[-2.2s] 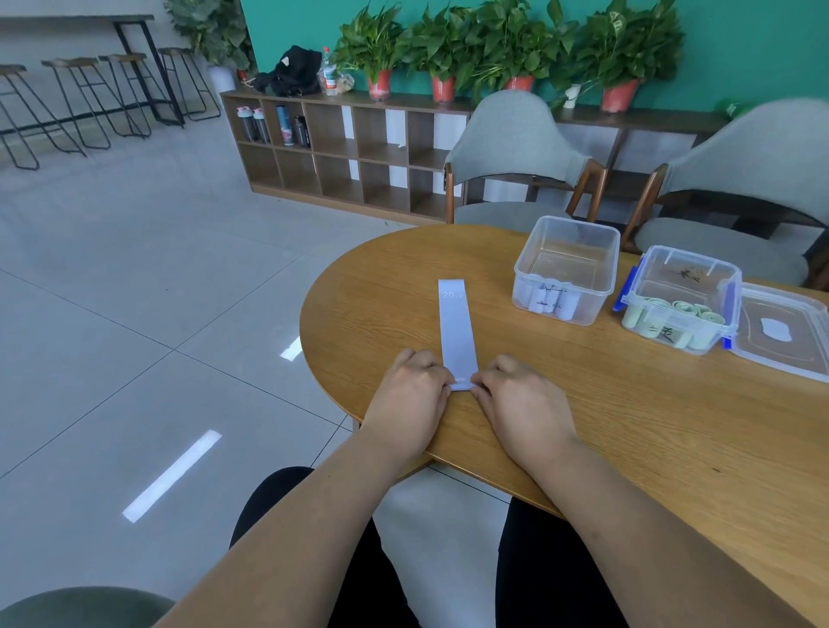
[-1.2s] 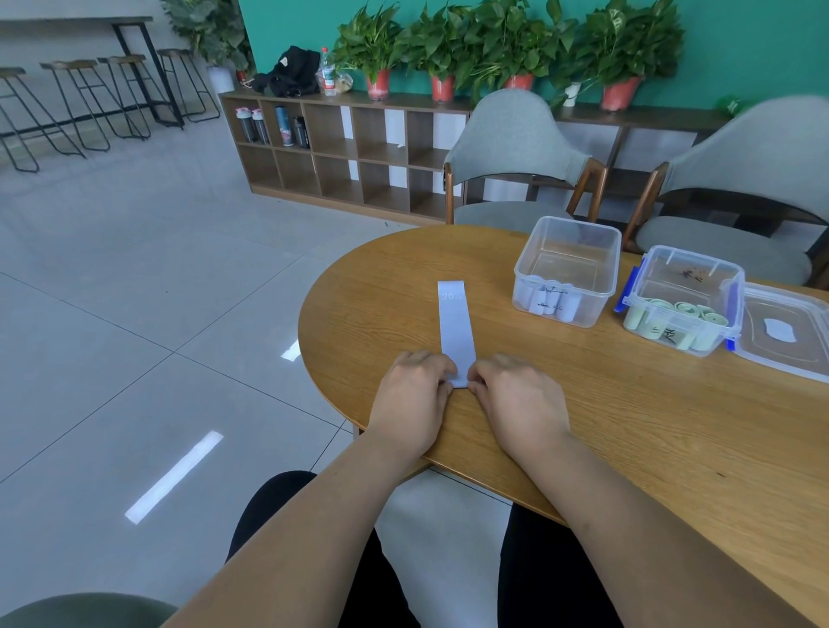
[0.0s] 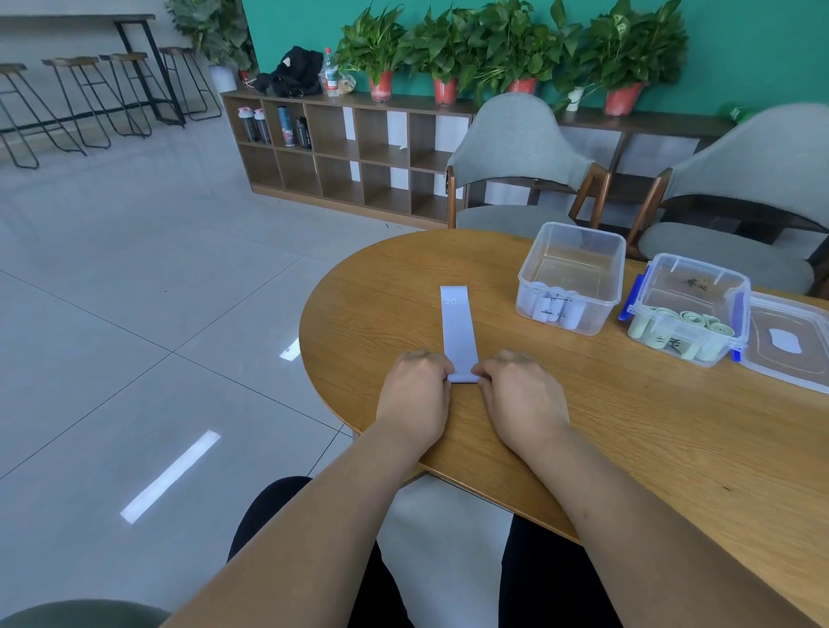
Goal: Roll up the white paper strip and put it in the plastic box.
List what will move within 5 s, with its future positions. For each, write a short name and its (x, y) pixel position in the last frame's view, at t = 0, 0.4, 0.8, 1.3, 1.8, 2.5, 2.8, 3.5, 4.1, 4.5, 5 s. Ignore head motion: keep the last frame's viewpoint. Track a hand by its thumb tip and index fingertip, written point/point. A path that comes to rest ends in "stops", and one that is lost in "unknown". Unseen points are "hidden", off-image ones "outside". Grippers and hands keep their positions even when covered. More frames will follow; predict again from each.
white paper strip: (459, 337) (458, 334) (458, 333) (464, 356) (465, 366) (466, 362) (465, 359) (464, 355) (465, 349) (465, 347) (464, 343)
left hand: (441, 376)/(449, 369) (442, 370)/(450, 362) (442, 367)/(449, 362) (445, 397)/(453, 389) (449, 404)/(457, 397) (447, 397)/(453, 386) (446, 397)/(452, 385) (447, 381)/(451, 378) (446, 376)/(451, 367) (448, 374)/(451, 359) (448, 360)/(450, 354)
right hand: (484, 374)/(475, 364) (487, 366)/(480, 360) (481, 370)/(476, 357) (483, 399)/(477, 389) (487, 404)/(480, 395) (490, 402)/(481, 390) (490, 397)/(484, 390) (489, 391)/(483, 380) (489, 371)/(485, 368) (486, 370)/(483, 352) (486, 368)/(482, 354)

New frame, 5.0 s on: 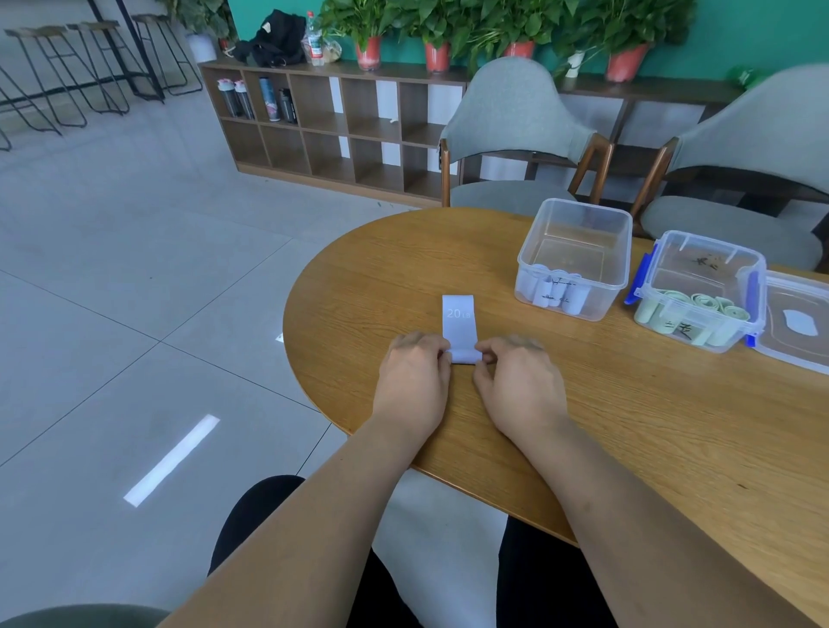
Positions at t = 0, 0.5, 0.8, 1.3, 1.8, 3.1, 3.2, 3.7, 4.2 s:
white paper strip: (460, 333) (460, 327) (459, 326) (465, 348) (468, 366) (468, 355) (468, 353) stops
left hand: (443, 352)/(445, 345) (447, 354)/(447, 341) (440, 348)/(446, 343) (442, 371)/(451, 355) (446, 388)/(455, 373) (450, 367)/(454, 351) (449, 364)/(452, 347) (452, 364)/(454, 347) (446, 355)/(453, 338)
right hand: (484, 360)/(479, 344) (483, 347)/(479, 334) (482, 345)/(478, 328) (487, 372)/(482, 354) (488, 390)/(483, 371) (492, 365)/(486, 353) (493, 361)/(485, 348) (487, 362)/(486, 346) (488, 346)/(488, 343)

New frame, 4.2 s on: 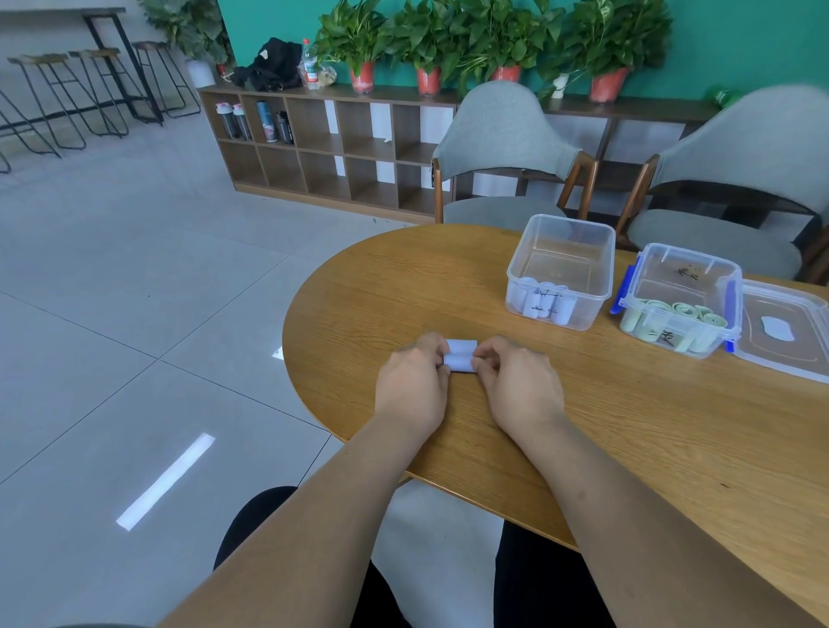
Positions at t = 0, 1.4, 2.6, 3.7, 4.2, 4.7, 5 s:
white paper strip: (460, 357) (462, 342) (507, 336) (652, 298) (647, 276) (622, 248) (601, 266)
left hand: (440, 365)/(446, 349) (447, 339)/(449, 330) (507, 342)/(496, 308) (642, 298)/(636, 292) (634, 276)/(638, 272) (577, 255)/(588, 236) (569, 283)/(584, 258)
right hand: (480, 356)/(480, 354) (477, 344)/(476, 333) (522, 349)/(505, 344) (667, 297)/(662, 281) (666, 270)/(656, 243) (631, 243)/(624, 232) (612, 263)/(604, 253)

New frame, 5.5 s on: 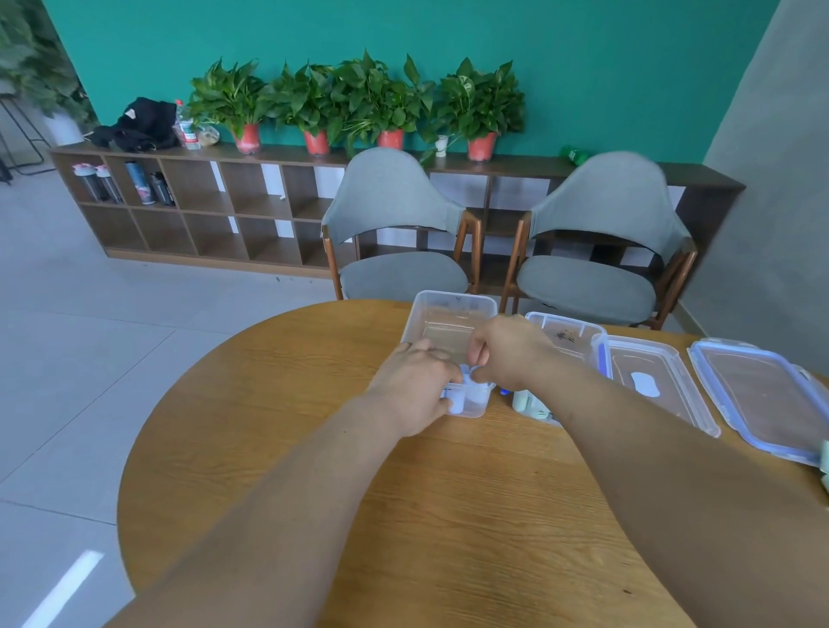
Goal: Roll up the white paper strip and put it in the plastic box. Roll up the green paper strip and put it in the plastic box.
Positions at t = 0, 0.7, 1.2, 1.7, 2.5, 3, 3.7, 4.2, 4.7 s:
left hand: (454, 393)/(462, 373) (441, 389)/(451, 383) (434, 386)/(447, 374) (449, 389)/(456, 377) (464, 388)/(473, 360) (614, 505)/(622, 450) outside outside (773, 533)/(774, 518)
right hand: (482, 374)/(475, 368) (479, 385)/(475, 379) (487, 382)/(476, 377) (493, 383)/(480, 380) (523, 359)/(495, 352) (659, 491)/(637, 457) outside outside (825, 580)/(816, 564)

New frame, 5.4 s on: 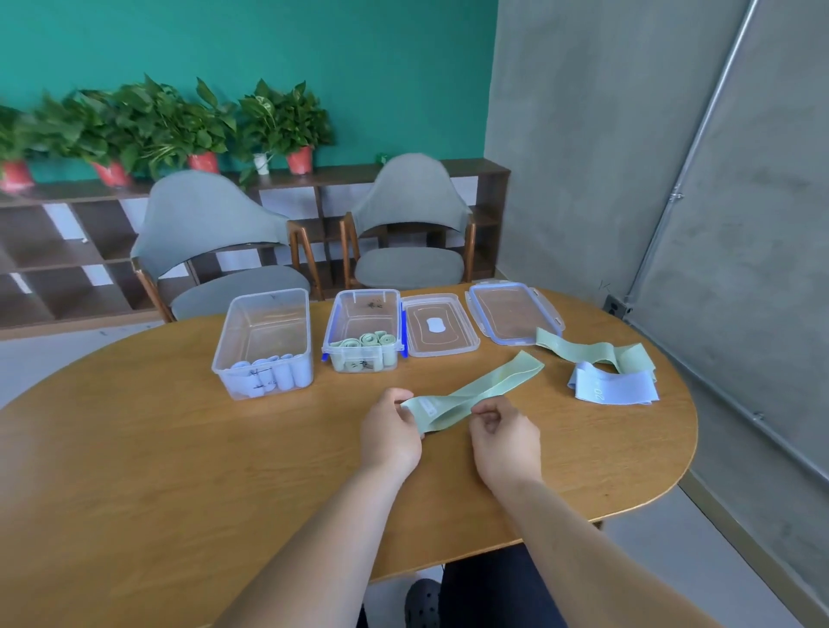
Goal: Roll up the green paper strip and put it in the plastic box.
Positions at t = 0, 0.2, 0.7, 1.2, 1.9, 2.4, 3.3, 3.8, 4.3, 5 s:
green paper strip: (471, 395) (447, 403) (341, 427) (182, 503) (163, 473) (163, 473) (146, 478) stops
left hand: (397, 405)/(410, 395) (368, 411)/(384, 404) (250, 441)/(261, 430) (148, 482)/(148, 491) (131, 456)/(135, 435) (120, 443)/(124, 431) (166, 533)/(170, 500) (166, 551)/(177, 538) (174, 558)/(175, 538) (176, 555)/(175, 543)
right hand: (482, 419)/(473, 413) (443, 418)/(446, 420) (324, 414)/(324, 426) (177, 495)/(202, 481) (206, 425)/(202, 410) (198, 421)/(195, 413) (218, 517)/(195, 501) (204, 537)/(194, 535) (213, 538)/(195, 533) (212, 527)/(204, 526)

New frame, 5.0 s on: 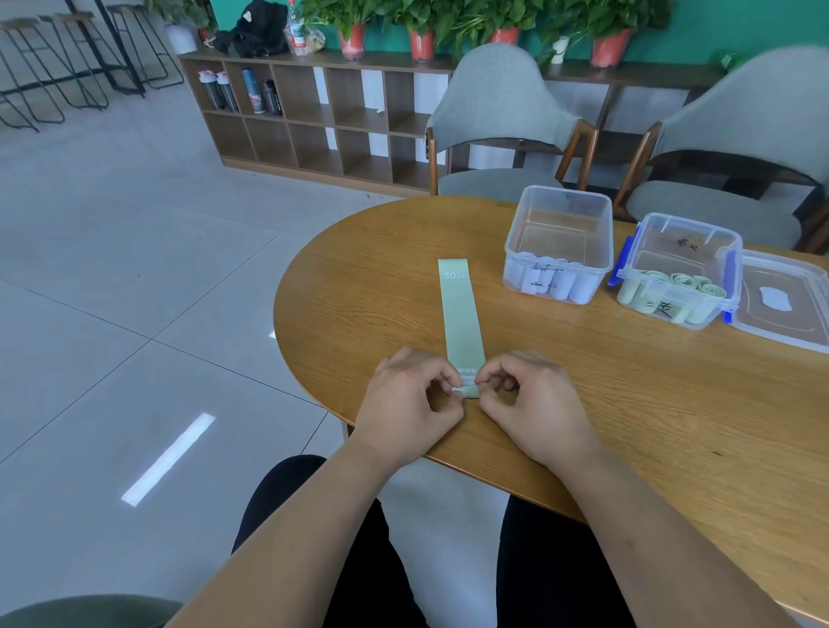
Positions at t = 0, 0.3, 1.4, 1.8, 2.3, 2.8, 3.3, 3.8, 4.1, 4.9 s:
left hand: (453, 398)/(457, 388) (457, 396)/(456, 388) (458, 388)/(461, 384) (457, 381)/(460, 383) (458, 384)/(456, 381) (451, 376)/(453, 379) (452, 374)/(454, 372) (453, 377)/(451, 370) (451, 369)/(453, 363) (449, 363)/(450, 358)
right hand: (484, 392)/(480, 387) (482, 392)/(479, 389) (477, 383)/(472, 381) (477, 383)/(475, 379) (479, 384)/(481, 382) (483, 376)/(482, 378) (482, 377)/(478, 367) (481, 378)/(481, 370) (479, 366)/(477, 358) (481, 362)/(481, 359)

